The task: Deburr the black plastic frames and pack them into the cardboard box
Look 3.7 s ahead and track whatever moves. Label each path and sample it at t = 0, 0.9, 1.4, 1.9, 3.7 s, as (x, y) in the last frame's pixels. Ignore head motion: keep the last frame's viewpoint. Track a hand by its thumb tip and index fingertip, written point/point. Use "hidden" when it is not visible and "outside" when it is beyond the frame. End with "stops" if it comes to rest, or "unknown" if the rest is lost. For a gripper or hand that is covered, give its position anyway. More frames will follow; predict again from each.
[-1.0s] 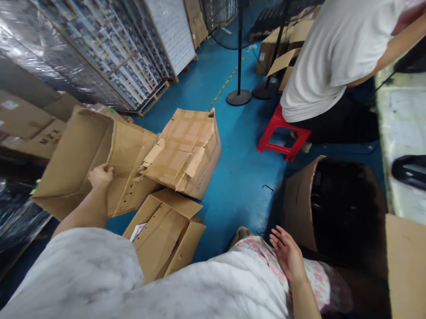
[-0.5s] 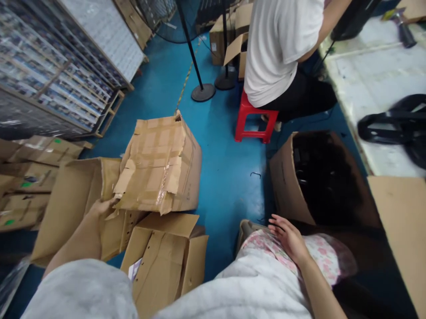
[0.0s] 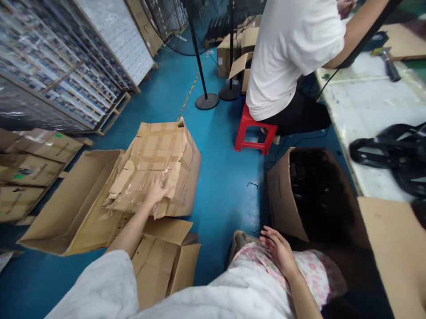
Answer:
taped cardboard box with torn flaps: (157, 170) (158, 175) (160, 174) (162, 173) (227, 188)
left hand: (169, 184)/(158, 174) (187, 189)/(183, 174) unknown
right hand: (267, 232)/(266, 227) (281, 238)/(275, 233) (277, 235)/(272, 230) (275, 234)/(269, 229) (251, 213)/(250, 212)

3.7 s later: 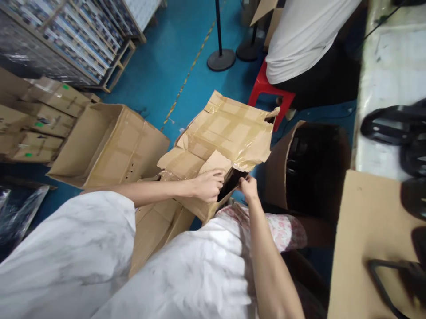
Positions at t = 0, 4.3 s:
open empty cardboard box: (110, 149) (176, 121)
taped cardboard box with torn flaps: (220, 152) (252, 143)
left hand: (218, 195)/(212, 195) (202, 144)/(201, 138)
right hand: (238, 178)/(237, 177) (275, 178)/(275, 179)

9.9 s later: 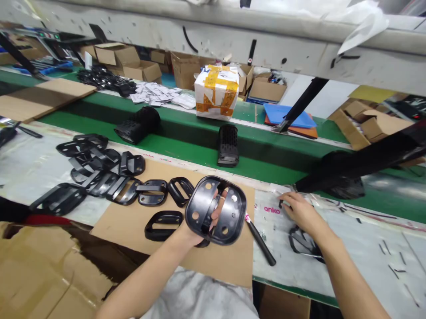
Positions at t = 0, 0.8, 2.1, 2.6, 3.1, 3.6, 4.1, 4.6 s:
black plastic base with four holes: (216, 211) (239, 198) (251, 204) (262, 202) (262, 204) (264, 202) (265, 204) (286, 200)
thin black plastic frame: (285, 204) (280, 200) (242, 187) (247, 198) (248, 197) (248, 198) (247, 201) (265, 195)
left hand: (218, 198)/(227, 196) (237, 179)/(241, 184) unknown
right hand: (286, 203)/(275, 199) (278, 191)/(291, 191) (261, 188)/(262, 187) (253, 214)/(265, 178) (246, 210)/(263, 179) (254, 214)/(260, 179) (258, 220)/(258, 179) (274, 210)/(285, 177)

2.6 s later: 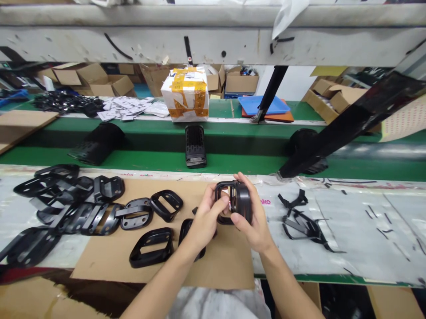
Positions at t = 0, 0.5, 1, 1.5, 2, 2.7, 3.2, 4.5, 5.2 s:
black plastic base with four holes: (241, 202) (241, 205) (242, 203) (242, 205) (263, 197) (235, 220) (233, 227) (226, 226) (226, 203)
thin black plastic frame: (224, 202) (225, 201) (224, 204) (223, 208) (242, 196) (221, 224) (221, 215) (215, 220) (215, 202)
hammer with white wrapped head: (252, 236) (252, 236) (252, 236) (252, 236) (252, 236) (252, 236) (252, 236) (237, 210) (240, 232)
black plastic oval base: (190, 239) (190, 239) (190, 239) (190, 239) (190, 239) (185, 198) (168, 197) stops
black plastic base with attached frame: hidden (210, 229) (210, 229) (210, 229) (210, 229) (206, 196) (184, 193) stops
left hand: (226, 195)/(225, 193) (230, 191)/(228, 190) (215, 185)/(220, 195) (216, 186)/(217, 205) (230, 243)/(229, 226) (201, 223)/(207, 218) (221, 234)/(223, 238) (210, 221)/(207, 225) (210, 205)/(208, 207)
right hand: (232, 219)/(241, 176) (228, 214)/(238, 179) (233, 218)/(235, 179) (236, 225)/(234, 179) (253, 210)/(259, 172) (232, 225)/(227, 199) (223, 236)/(223, 212) (248, 227)/(247, 220) (251, 248)/(243, 235)

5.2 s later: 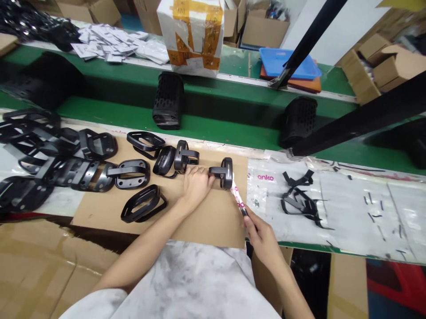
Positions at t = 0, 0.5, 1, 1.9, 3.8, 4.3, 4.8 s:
black plastic base with four holes: (226, 174) (227, 172) (227, 172) (237, 175) (235, 170) (236, 170) (220, 176)
thin black plastic frame: (215, 172) (216, 171) (217, 171) (223, 176) (226, 166) (226, 167) (196, 170)
hammer with white wrapped head: (240, 202) (238, 202) (253, 191) (252, 171) (241, 199) (265, 190) (253, 193)
left hand: (209, 174)/(208, 175) (210, 175)/(208, 175) (210, 174)/(208, 175) (221, 185)/(204, 197) (221, 171)/(219, 169) (220, 169)/(218, 169) (226, 169)/(227, 172)
right hand: (247, 217)/(240, 205) (243, 220)/(241, 207) (252, 215)/(250, 203) (237, 194)/(241, 197) (245, 217)/(249, 200) (253, 213)/(260, 196) (254, 207)/(255, 190)

